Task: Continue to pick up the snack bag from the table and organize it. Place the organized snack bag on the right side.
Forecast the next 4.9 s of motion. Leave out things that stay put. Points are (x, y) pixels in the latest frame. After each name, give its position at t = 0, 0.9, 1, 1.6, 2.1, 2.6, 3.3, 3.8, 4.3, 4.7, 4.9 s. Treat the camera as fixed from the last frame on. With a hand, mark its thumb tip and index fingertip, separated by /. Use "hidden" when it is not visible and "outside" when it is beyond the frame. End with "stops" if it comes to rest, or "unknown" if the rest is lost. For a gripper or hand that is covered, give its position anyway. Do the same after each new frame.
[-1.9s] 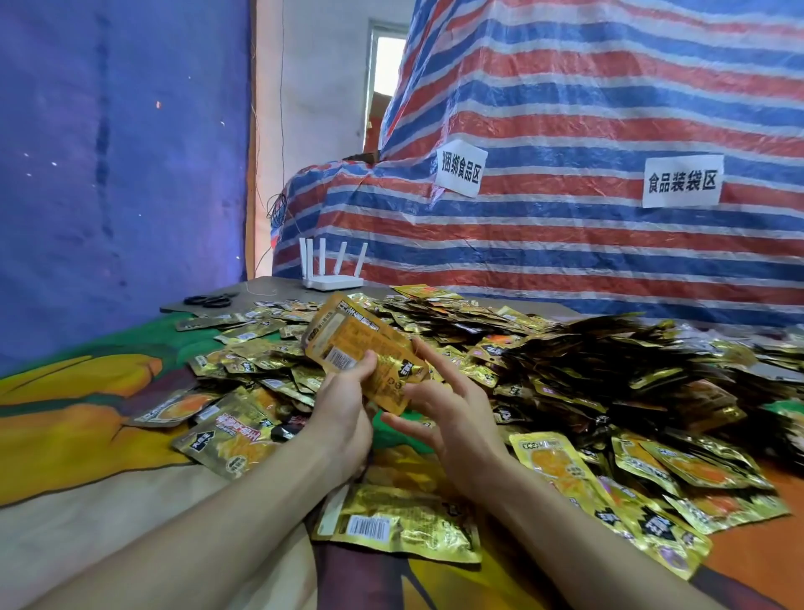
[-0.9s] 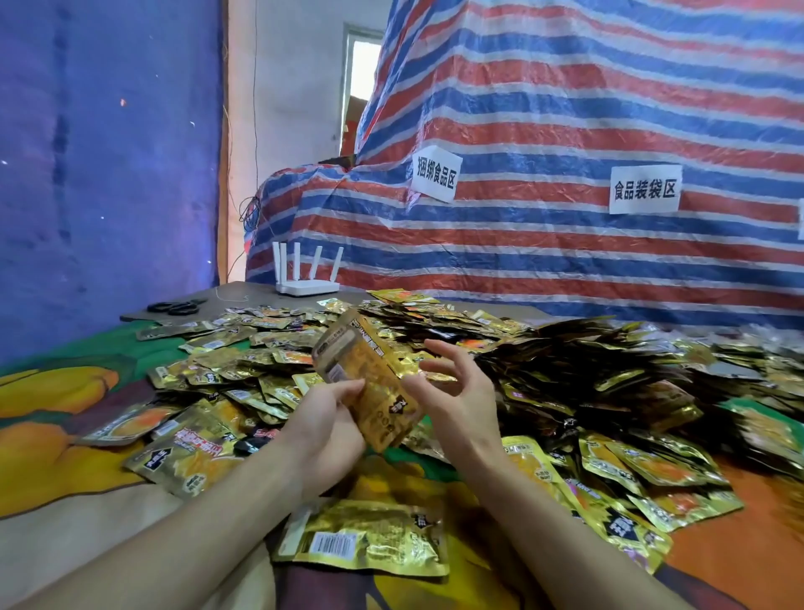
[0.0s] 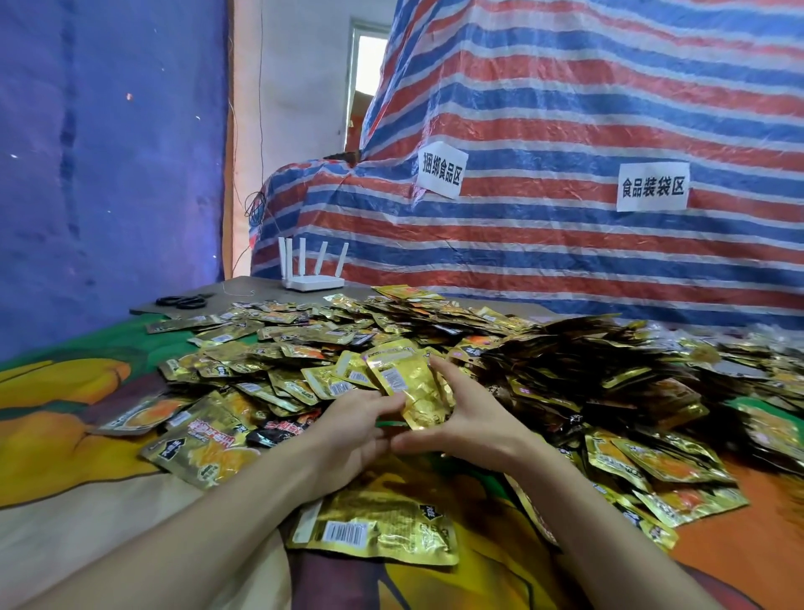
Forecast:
stack of gold snack bags: (408, 381) (368, 378) (359, 377) (354, 374) (402, 312) (425, 344) (412, 417) (408, 378) (391, 375) (378, 385) (374, 395)
gold snack bags with black logo: hidden hidden hidden hidden (345, 371) (347, 355) (353, 398) (346, 395) (345, 369) (302, 347) (311, 350)
left hand: (409, 398)/(417, 415) (337, 406)/(312, 378) (342, 407)/(310, 383) (317, 407)/(316, 387) (332, 334)/(319, 347) (352, 331)/(320, 318) (369, 340)/(345, 359) (334, 346)/(308, 354) (328, 322)/(301, 330) (285, 317)/(279, 339) (309, 316)/(296, 322)
right hand: (391, 443)/(422, 356) (404, 397)/(418, 378) (383, 399)/(387, 363) (369, 393)/(375, 383) (394, 332)/(402, 324) (444, 322)/(444, 329) (386, 380)/(393, 366) (410, 364)/(408, 355) (390, 360)/(380, 348) (382, 368)/(367, 371) (376, 370)/(359, 371)

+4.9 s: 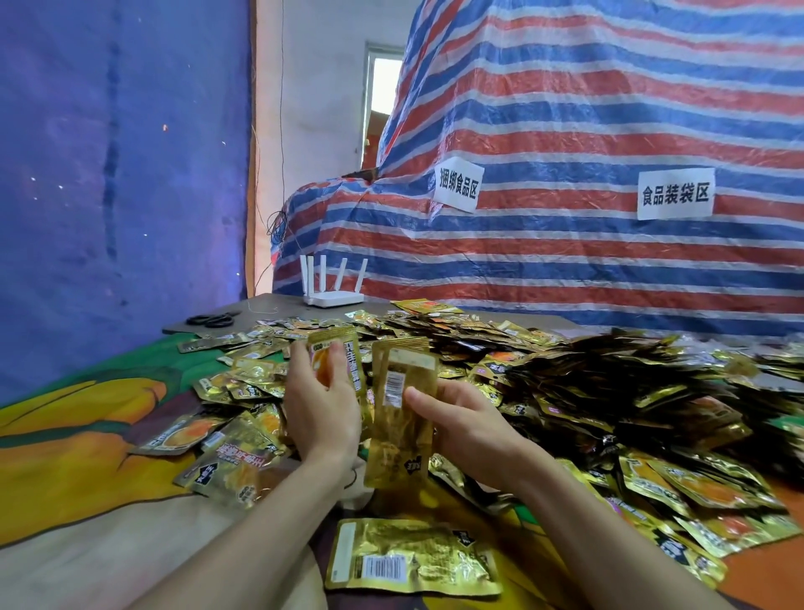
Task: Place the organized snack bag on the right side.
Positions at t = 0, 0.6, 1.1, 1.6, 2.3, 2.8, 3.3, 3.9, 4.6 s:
stack of gold snack bags: (402, 415) (418, 414) (425, 395) (423, 405) (485, 411) (483, 409) (482, 409) (442, 391) (445, 406)
thin yellow rubber band: hidden hidden hidden hidden hidden hidden hidden (483, 403) (503, 419)
left hand: (337, 338)/(325, 343) (432, 413)/(430, 373) (439, 442)/(439, 398) (433, 460)/(437, 429) (522, 470)/(517, 430) (519, 468)/(517, 425) (519, 466)/(521, 420) (487, 436)/(497, 429) (476, 434)/(486, 403)
right hand: (403, 390)/(386, 391) (421, 379)/(403, 372) (437, 347)/(410, 375) (455, 340)/(439, 364) outside outside outside (485, 398)/(489, 390) (552, 395)/(549, 408)

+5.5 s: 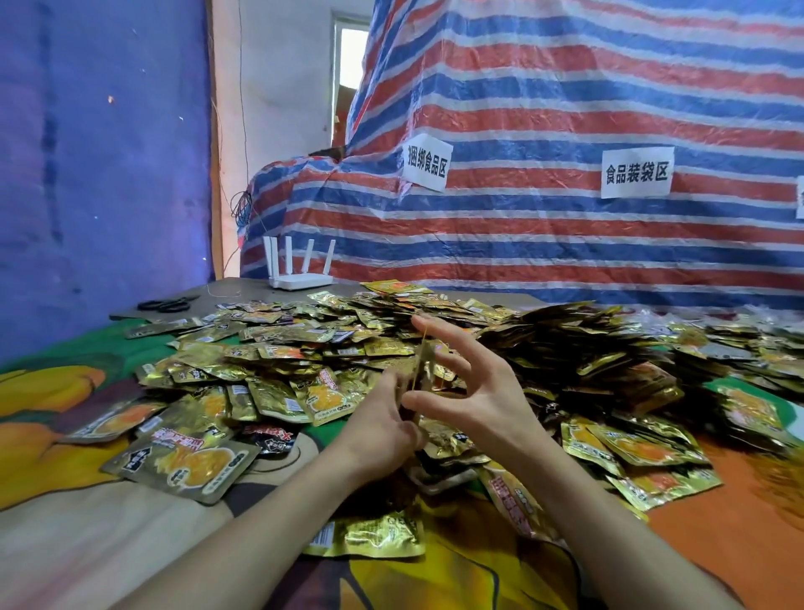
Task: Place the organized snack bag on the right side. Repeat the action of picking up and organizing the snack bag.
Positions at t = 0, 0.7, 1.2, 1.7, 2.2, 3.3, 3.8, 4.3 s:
stack of gold snack bags: (416, 377) (435, 386) (433, 370) (549, 388) (561, 350) hidden hidden hidden
left hand: (421, 431)/(425, 379) (433, 440)/(416, 376) (474, 428)/(431, 352) (461, 431)/(456, 414) (438, 410)/(439, 408) (283, 435)/(281, 382) (356, 420)/(320, 391) (315, 352)/(314, 366)
right hand: (402, 403)/(407, 323) (411, 424)/(427, 331) (423, 364)/(448, 338) (548, 419)/(557, 382) (552, 363)/(566, 341) (379, 407)/(431, 399) (391, 431)/(422, 404) (405, 391)/(409, 396)

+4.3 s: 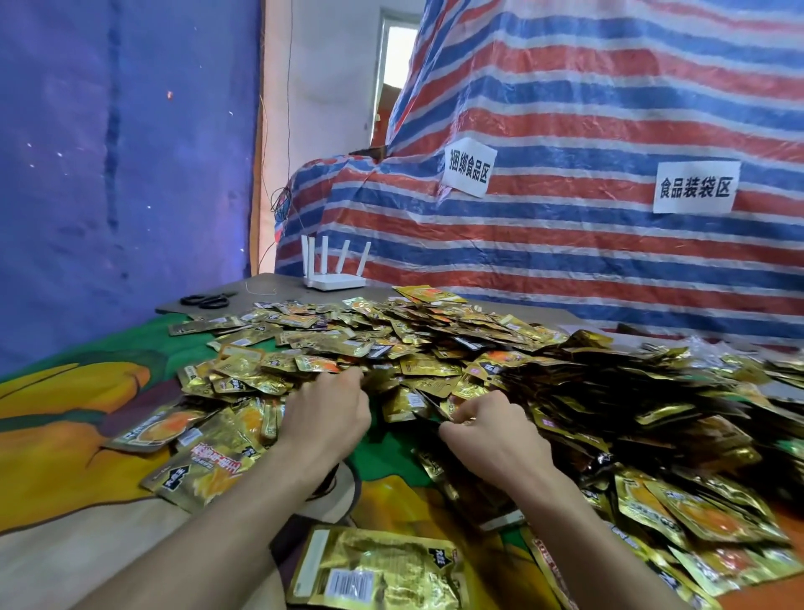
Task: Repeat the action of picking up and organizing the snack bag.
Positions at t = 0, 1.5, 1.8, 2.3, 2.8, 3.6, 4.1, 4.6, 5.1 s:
bunch of gold and orange snack bags: hidden (367, 427) (374, 415) (338, 396) (321, 381) (373, 376) (393, 388) (414, 396) (413, 413)
left hand: (355, 374)/(353, 389) (357, 434)/(353, 418) (376, 432)/(352, 430) (313, 389)/(296, 374) (301, 390)/(307, 390) (352, 386)/(367, 384) (361, 380)/(376, 357) (404, 399)/(403, 367) (420, 426)/(415, 386)
right hand: (449, 426)/(451, 430) (416, 466)/(435, 448) (389, 446)/(434, 453) (368, 408)/(410, 387) (376, 401)/(408, 390) (442, 374)/(444, 353) (408, 420)/(398, 386) (418, 404)/(404, 370) (443, 367)/(421, 376)

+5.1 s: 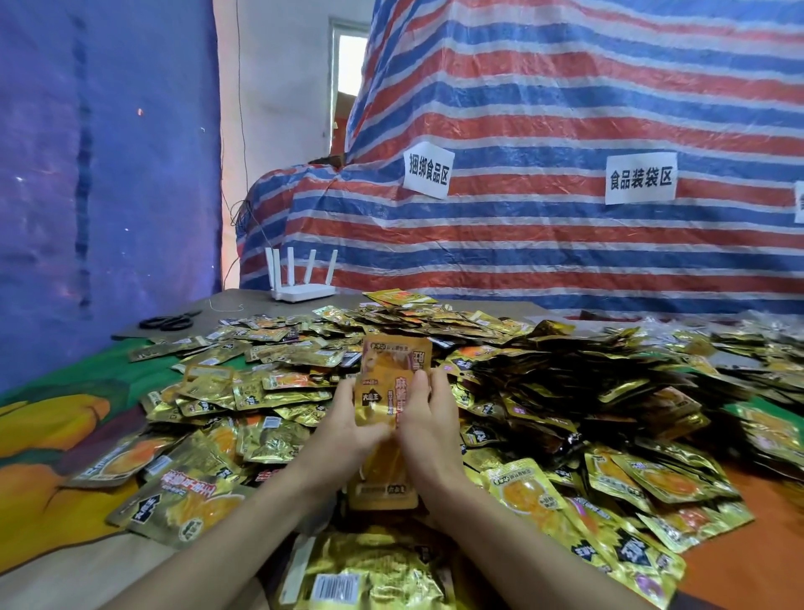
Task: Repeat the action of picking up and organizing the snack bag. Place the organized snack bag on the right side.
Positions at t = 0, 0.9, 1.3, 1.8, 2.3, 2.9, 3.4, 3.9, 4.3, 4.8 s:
bunch of gold and orange snack bags: (389, 415) (371, 415) (370, 408) (375, 434) (434, 409) (459, 419) (391, 403) (376, 413) (366, 412) (366, 422)
thin yellow rubber band: hidden hidden hidden hidden hidden hidden hidden hidden (426, 392) (410, 400)
left hand: (398, 427)/(389, 388) (380, 420)/(374, 380) (386, 408)/(358, 376) (398, 457)/(404, 429) (463, 453)/(461, 414) (493, 447)/(496, 406) (416, 413)/(426, 395) (409, 423)/(417, 396) (397, 420)/(402, 404) (394, 426)/(399, 425)
right hand: (415, 367)/(394, 377) (526, 313)/(504, 317) (396, 357)/(369, 374) (393, 367)/(379, 379) (589, 429)/(584, 430) outside (800, 540)/outside (718, 481)/(722, 472) (423, 390)/(433, 377) (410, 404)/(415, 393)

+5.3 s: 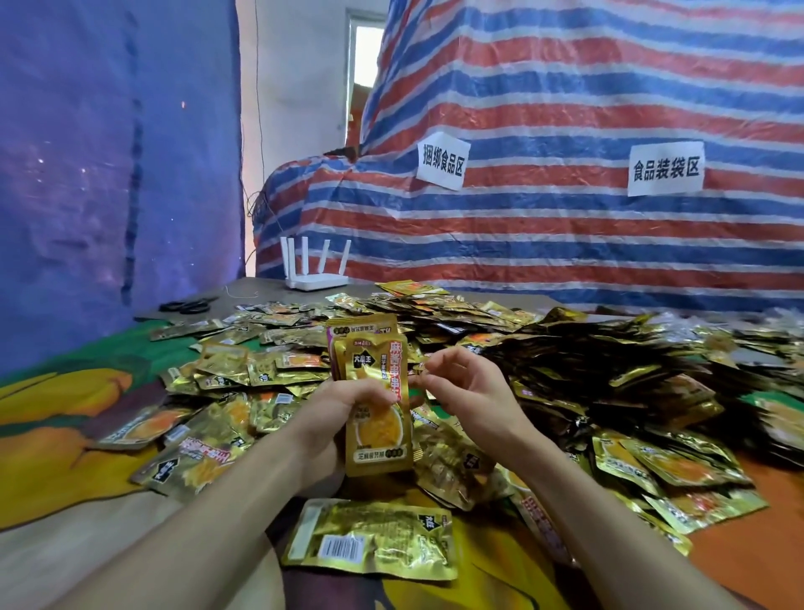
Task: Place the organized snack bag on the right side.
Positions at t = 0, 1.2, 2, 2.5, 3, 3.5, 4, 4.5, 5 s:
bunch of gold and orange snack bags: (372, 394) (360, 379) (355, 355) (359, 366) (450, 330) (491, 397) (449, 386) hidden hidden
thin yellow rubber band: (416, 376) (438, 362) (382, 367) hidden hidden hidden hidden hidden hidden
left hand: (401, 404)/(405, 403) (380, 377)/(401, 366) (382, 348)/(397, 353) (391, 361)/(416, 367) (393, 351)/(419, 360) (389, 393)/(403, 386) (425, 459)/(436, 427) (305, 389)/(311, 356) (292, 379)/(298, 353)
right hand: (421, 379)/(426, 373) (426, 371)/(420, 327) (349, 409)/(382, 346) (353, 417)/(389, 340) (435, 363)/(462, 324) (490, 417)/(523, 379) (442, 402)/(483, 391) (389, 376)/(389, 344) (377, 369)/(386, 349)

